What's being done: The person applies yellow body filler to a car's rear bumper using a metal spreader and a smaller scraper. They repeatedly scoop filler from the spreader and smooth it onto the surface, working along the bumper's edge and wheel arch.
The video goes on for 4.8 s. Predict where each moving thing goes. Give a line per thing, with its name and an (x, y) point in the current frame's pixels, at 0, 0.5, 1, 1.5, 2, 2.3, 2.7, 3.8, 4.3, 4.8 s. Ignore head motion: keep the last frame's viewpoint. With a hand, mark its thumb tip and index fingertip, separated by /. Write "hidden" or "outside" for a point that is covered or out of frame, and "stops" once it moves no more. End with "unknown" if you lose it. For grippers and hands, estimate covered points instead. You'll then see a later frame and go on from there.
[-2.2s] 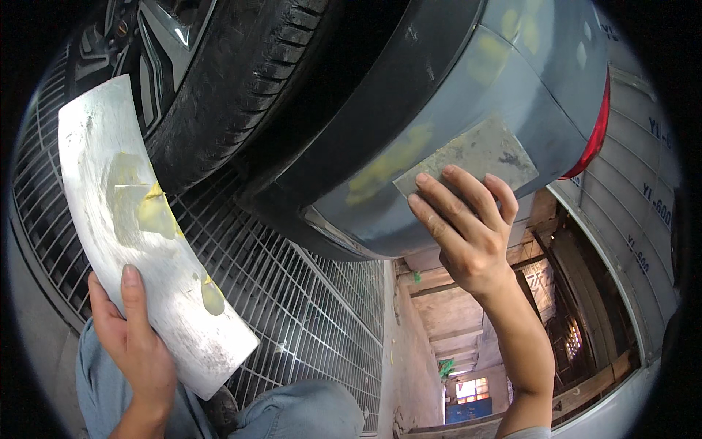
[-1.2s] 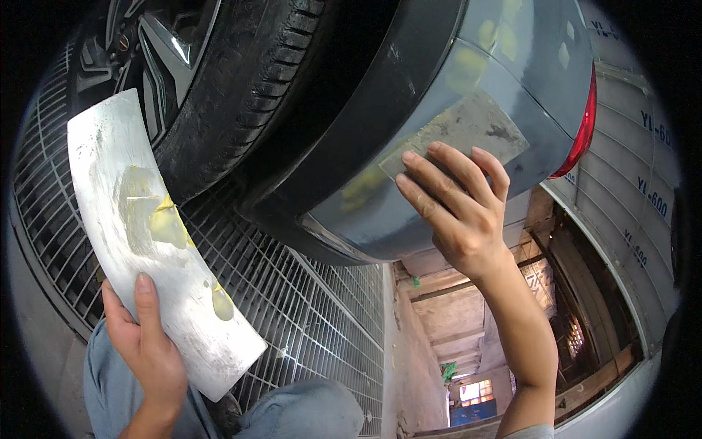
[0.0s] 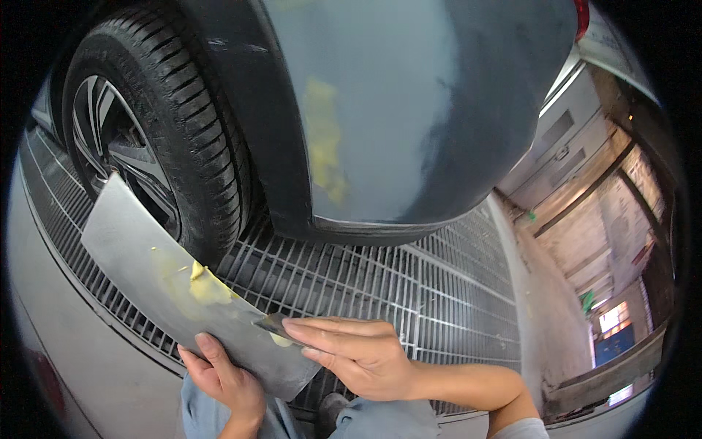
large metal filler spreader plate: (189, 300) (174, 286) (122, 289) (108, 332) (70, 322) (76, 320) (82, 319) (88, 320) stops
small metal scraper: (287, 331) (347, 303) (344, 290) (362, 224) (339, 220) (353, 213) (354, 211) (338, 201) (329, 204) (331, 217)
left hand: (195, 339)/(200, 322) (184, 333)/(182, 315) (118, 316)/(123, 308) (89, 319)/(102, 320) (57, 314)/(68, 318) (62, 312)/(72, 315) (67, 310)/(77, 313) (75, 312)/(86, 312) stops
right hand: (312, 349)/(293, 321) (339, 356)/(318, 338) (356, 286)/(338, 269) (326, 243)/(342, 208) (298, 229)/(313, 193) (311, 228)/(334, 199) (313, 226)/(337, 195) (292, 207)/(319, 167) (283, 209)/(313, 164) (290, 222)/(315, 185)

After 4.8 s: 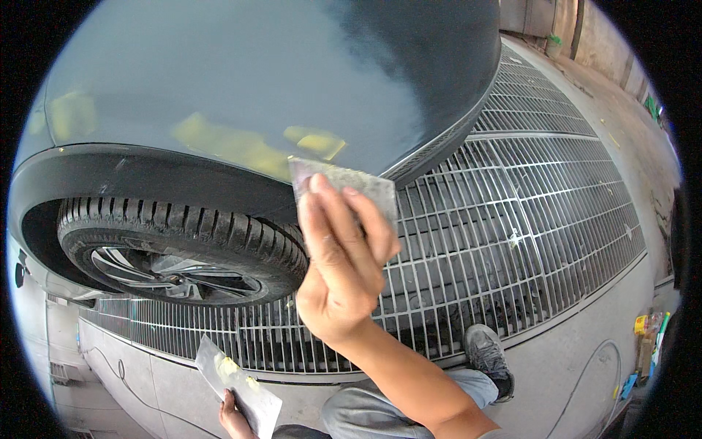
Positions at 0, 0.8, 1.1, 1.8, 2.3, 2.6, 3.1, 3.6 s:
small metal scraper: (344, 202) (354, 207) (375, 185) (348, 182) (354, 189) (383, 180) stops
right hand: (312, 234)/(301, 190) (325, 232)/(311, 198) (346, 217)/(341, 174) (314, 221)/(299, 176) (321, 222)/(310, 181) (350, 214)/(350, 174) stops

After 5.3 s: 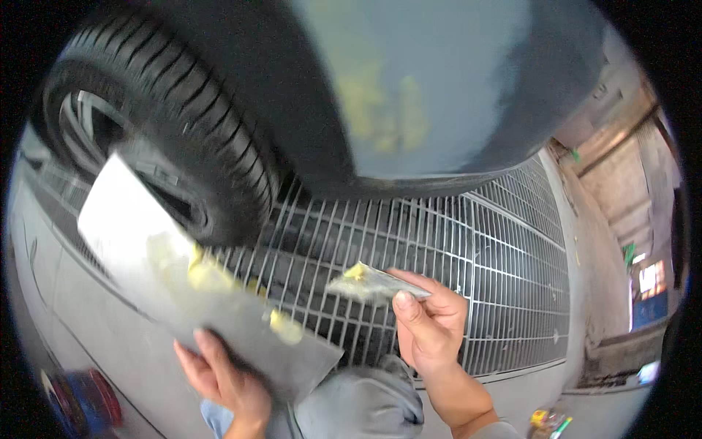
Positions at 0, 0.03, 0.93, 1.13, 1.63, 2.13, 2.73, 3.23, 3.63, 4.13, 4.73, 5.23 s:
large metal filler spreader plate: (192, 285) (195, 285) (197, 296) (184, 317) (199, 315) (208, 316) (218, 307) (223, 302) stops
small metal scraper: (376, 285) (368, 289) (341, 315) (409, 278) (416, 226) (412, 260) (469, 250) (502, 155) (492, 119) (489, 114) (475, 156) (467, 183)
left hand: (194, 332)/(191, 315) (202, 330)/(196, 313) (182, 338)/(182, 321) (161, 338)/(164, 326) (183, 322)/(188, 310) (193, 325)/(201, 317) (201, 317)/(209, 309) (204, 314)/(213, 303) stops
right hand: (401, 301)/(389, 269) (393, 309)/(378, 278) (371, 333)/(349, 315) (437, 260)/(422, 243) (431, 223)/(435, 214) (445, 242)/(435, 229) (508, 235)/(492, 204) (469, 199)/(454, 167) (454, 159)/(424, 121) (455, 151)/(423, 114) (440, 186)/(418, 157) (433, 212)/(416, 187)

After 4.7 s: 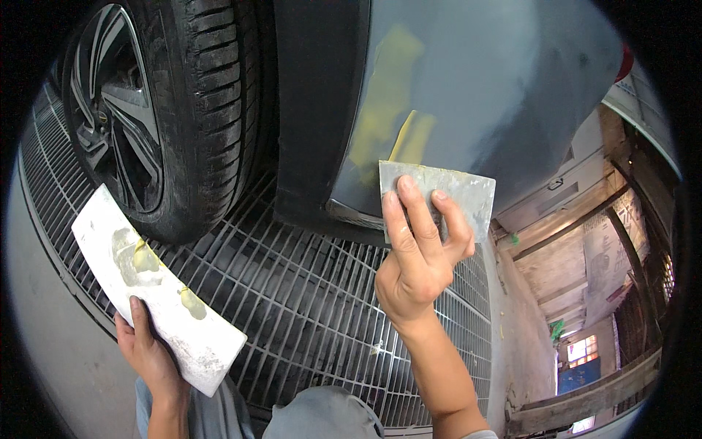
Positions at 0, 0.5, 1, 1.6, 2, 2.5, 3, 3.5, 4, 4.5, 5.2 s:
large metal filler spreader plate: (151, 292) (153, 292) (156, 291) (156, 291) (155, 287) (176, 233) (160, 251) (163, 252) (183, 249) (165, 246) (168, 253)
small metal scraper: (435, 204) (420, 228) (463, 164) (443, 200) (423, 222) (344, 318) (465, 156) (442, 204) (357, 313) (487, 171) (438, 227)
left hand: (130, 297)/(139, 288) (131, 297)/(139, 287) (137, 295)/(147, 289) (136, 297)/(145, 288) (138, 302)/(145, 291) (154, 274)/(175, 256) (132, 282)/(150, 263) (137, 281)/(154, 266) (173, 287)/(188, 270) (140, 277)/(159, 261) (143, 278)/(158, 261)
right hand: (397, 226)/(386, 194) (383, 250)/(375, 223) (422, 189)/(413, 151) (402, 220)/(393, 192) (383, 242)/(374, 217) (351, 336)/(334, 309) (428, 187)/(412, 146) (406, 229)/(393, 203) (371, 335)/(362, 310) (450, 199)/(432, 162) (396, 252)/(384, 229)

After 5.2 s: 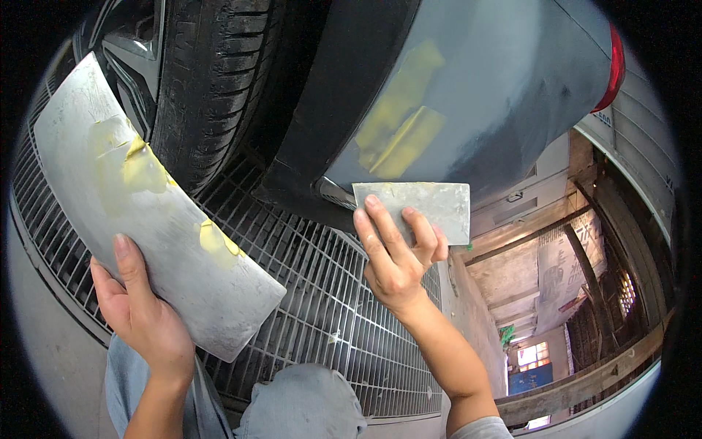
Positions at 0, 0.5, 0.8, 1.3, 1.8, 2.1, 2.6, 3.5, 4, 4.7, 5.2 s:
large metal filler spreader plate: (143, 215) (146, 219) (145, 219) (146, 220) (148, 224) (148, 223) (147, 226) (150, 224) (156, 228) (137, 224) (138, 225)
small metal scraper: (412, 213) (465, 159) (405, 214) (461, 157) (411, 199) (443, 185) (419, 188) (450, 174) (291, 306) (451, 153) (376, 263)
left hand: (114, 239)/(130, 224) (119, 247)/(137, 232) (119, 245)/(135, 232) (122, 247)/(137, 235) (124, 249)/(140, 240) (126, 248)/(140, 236) (125, 249)/(139, 243) (131, 251)/(144, 240) (142, 259)/(152, 249) (112, 251)/(128, 241) (121, 260)/(128, 246)
right hand: (370, 234)/(361, 211) (423, 186)/(410, 149) (361, 235)/(355, 213) (421, 177)/(411, 142) (364, 218)/(359, 197) (403, 213)/(397, 181) (380, 209)/(371, 177) (404, 201)/(395, 165) (304, 329)/(295, 299) (408, 172)/(400, 139) (342, 299)/(331, 282)

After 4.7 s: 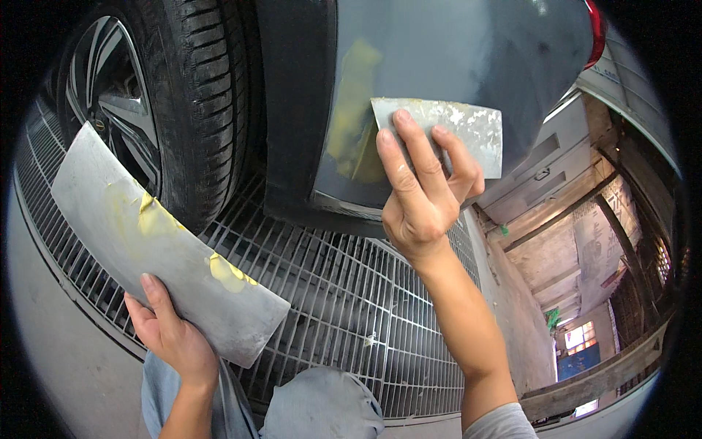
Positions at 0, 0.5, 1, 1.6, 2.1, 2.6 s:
large metal filler spreader plate: (159, 251) (162, 252) (117, 243) (87, 235) hidden hidden
small metal scraper: (439, 138) (389, 261) (286, 309) (369, 196) (396, 337) hidden
left hand: (139, 276)/(154, 266) (149, 283)/(156, 270) (108, 277)/(112, 257) (78, 275)/(82, 245) unknown
right hand: (400, 166)/(382, 135) (358, 300)/(345, 285) (297, 320)/(287, 302) (379, 206)/(398, 205) (407, 296)/(397, 301) unknown

